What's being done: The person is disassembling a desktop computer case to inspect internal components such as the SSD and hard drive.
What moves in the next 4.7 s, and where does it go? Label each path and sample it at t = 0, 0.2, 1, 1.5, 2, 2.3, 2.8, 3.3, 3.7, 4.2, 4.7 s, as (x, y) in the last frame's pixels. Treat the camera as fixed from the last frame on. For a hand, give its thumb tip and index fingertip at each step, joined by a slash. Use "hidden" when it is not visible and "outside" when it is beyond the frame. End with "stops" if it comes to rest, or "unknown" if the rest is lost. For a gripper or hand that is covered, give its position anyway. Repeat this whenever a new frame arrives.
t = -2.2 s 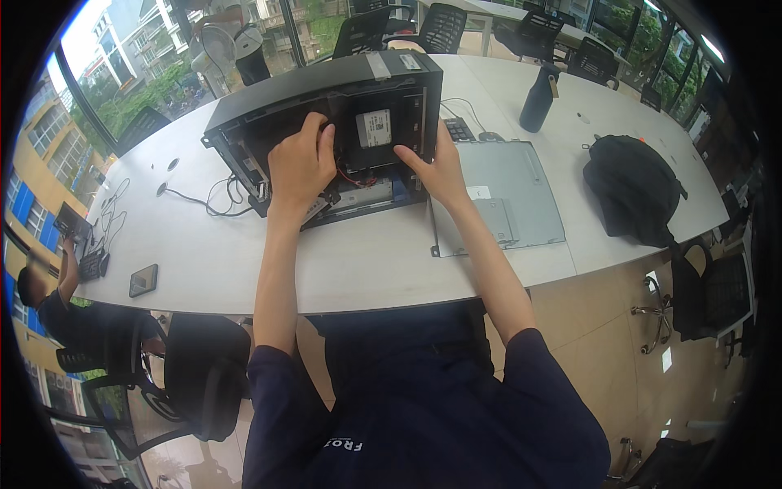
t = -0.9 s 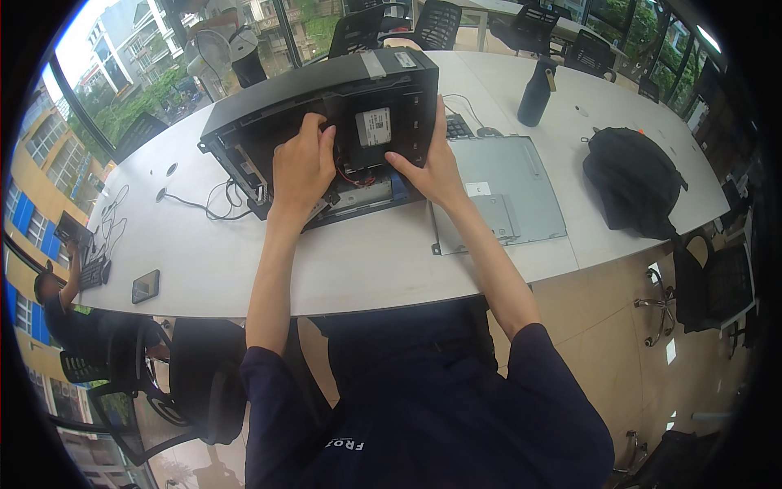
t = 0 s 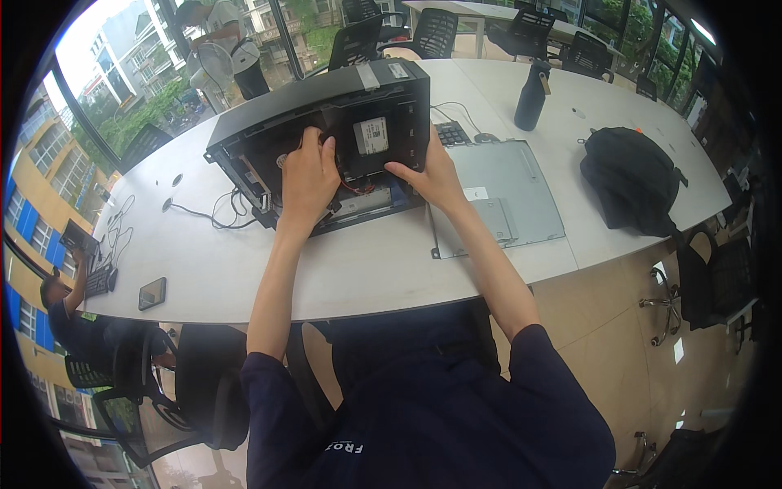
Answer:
left hand: (331, 142)/(323, 141) (329, 141)/(321, 140) (332, 141)/(324, 136) (332, 141)/(322, 139) (330, 144)/(322, 141) (310, 215)/(288, 188) (307, 225)/(299, 207) (299, 221)/(293, 207) (297, 223)/(291, 207) (325, 235)/(293, 201) (320, 233)/(295, 207)
right hand: (390, 168)/(420, 113) (393, 164)/(417, 114) (398, 161)/(425, 112) (397, 160)/(421, 115) (397, 161)/(416, 118) (397, 161)/(413, 124) (399, 158)/(414, 128) (388, 226)/(396, 195) (331, 242)/(339, 195) (331, 236)/(327, 199) (333, 236)/(327, 199)

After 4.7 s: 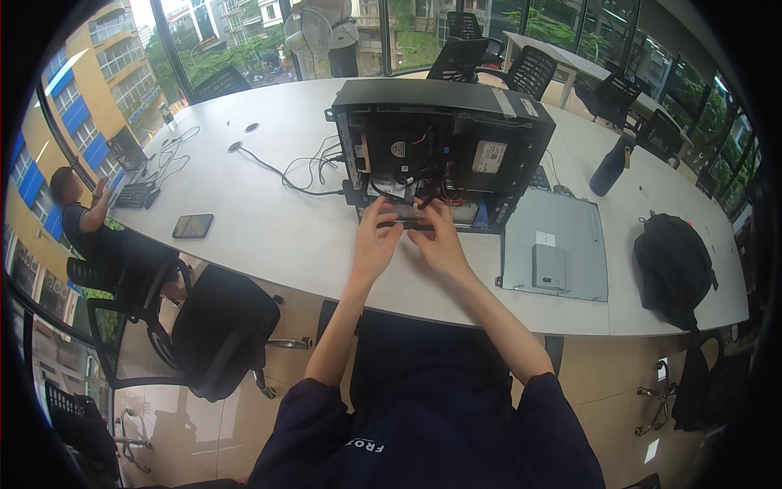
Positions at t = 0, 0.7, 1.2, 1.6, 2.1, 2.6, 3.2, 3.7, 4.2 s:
metal case side panel: (555, 243) (555, 243) (555, 243) (555, 243) (566, 254) (527, 315) (429, 297) (427, 289) (429, 281)
left hand: (398, 226)/(382, 194) (392, 226)/(383, 200) (423, 255)/(425, 252) (515, 300)/(511, 259) (522, 286)/(522, 260) (454, 348)/(465, 334) (340, 318)/(347, 310) (337, 305)/(342, 300) (360, 298)/(338, 272)
right hand: (411, 233)/(416, 197) (409, 235)/(416, 200) (454, 262)/(458, 242) (595, 244)/(609, 232) (612, 260)/(613, 256) (597, 313)/(593, 301) (506, 293)/(498, 279) (503, 281)/(494, 263) (510, 271)/(504, 245)

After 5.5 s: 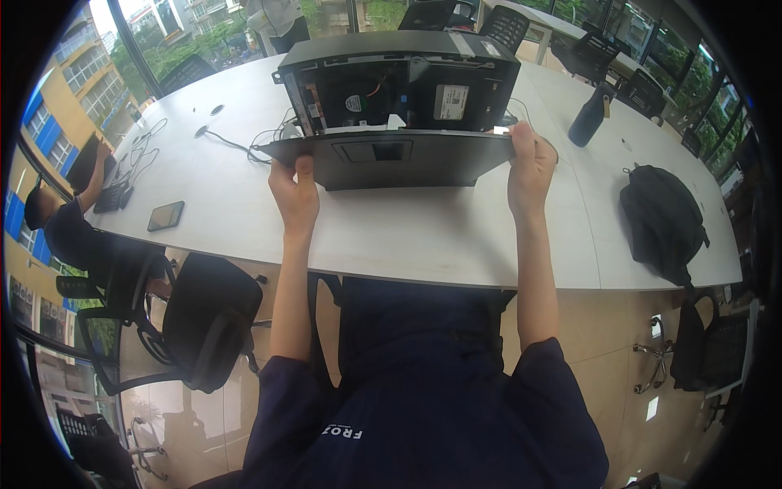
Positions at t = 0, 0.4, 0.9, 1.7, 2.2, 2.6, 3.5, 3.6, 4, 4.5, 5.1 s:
metal case side panel: (393, 159) (399, 156) (400, 177) (397, 132) (400, 121) stops
left hand: (306, 155)/(300, 142) (266, 120)/(286, 115) (276, 152)/(277, 130) (283, 77)/(271, 66) (294, 59)/(297, 47) (294, 56)/(299, 50) (300, 64)/(305, 63) (305, 74)/(311, 74) (304, 79)/(316, 76) (278, 138)/(279, 133) (298, 133)/(309, 127)
right hand: (521, 121)/(501, 146) (512, 112)/(500, 141) (513, 146)/(494, 160) (499, 73)/(524, 64) (490, 55)/(501, 51) (489, 54)/(501, 50) (491, 61)/(494, 46) (492, 66)/(490, 53) (496, 72)/(485, 65) (499, 76)/(488, 69) (504, 78)/(492, 73)

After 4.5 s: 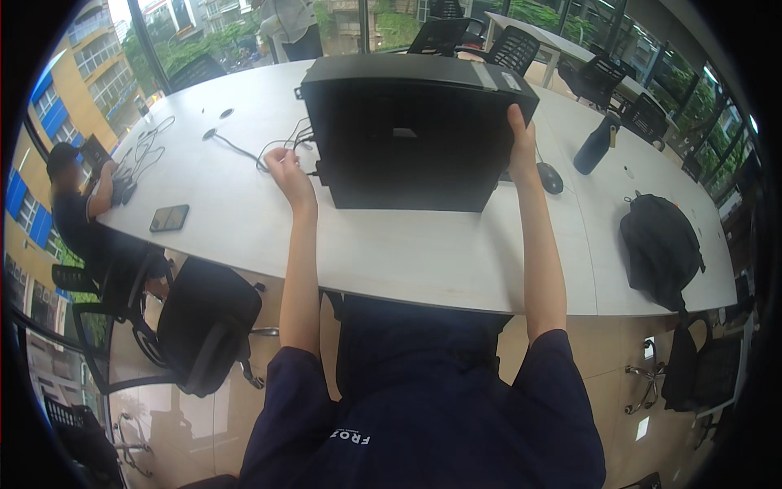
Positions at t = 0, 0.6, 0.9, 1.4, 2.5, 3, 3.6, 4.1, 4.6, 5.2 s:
black desktop computer case: (413, 127) (413, 127) (413, 127) (413, 127) (413, 127) (413, 127) (413, 127) (411, 129) (412, 132) (377, 143)
metal case side panel: (412, 143) (412, 143) (412, 143) (412, 143) (412, 143) (412, 143) (412, 143) (410, 145) (411, 148) (362, 155)
left hand: (287, 152)/(288, 147) (307, 148)/(318, 143) (299, 131)/(319, 128) (306, 140)/(323, 139) (298, 144)/(321, 163) (298, 145)/(318, 161) (299, 145)/(319, 160) (315, 146)/(324, 157) (345, 150)/(326, 150) (304, 139)/(290, 142)
right hand: (511, 106)/(500, 96) (516, 107)/(502, 100) (513, 107)/(500, 99) (514, 132)/(490, 126) (510, 143)/(482, 143) (508, 143)/(482, 138) (508, 143)/(482, 140) (505, 143)/(481, 141) (519, 150)/(487, 141) (453, 186)/(453, 166)

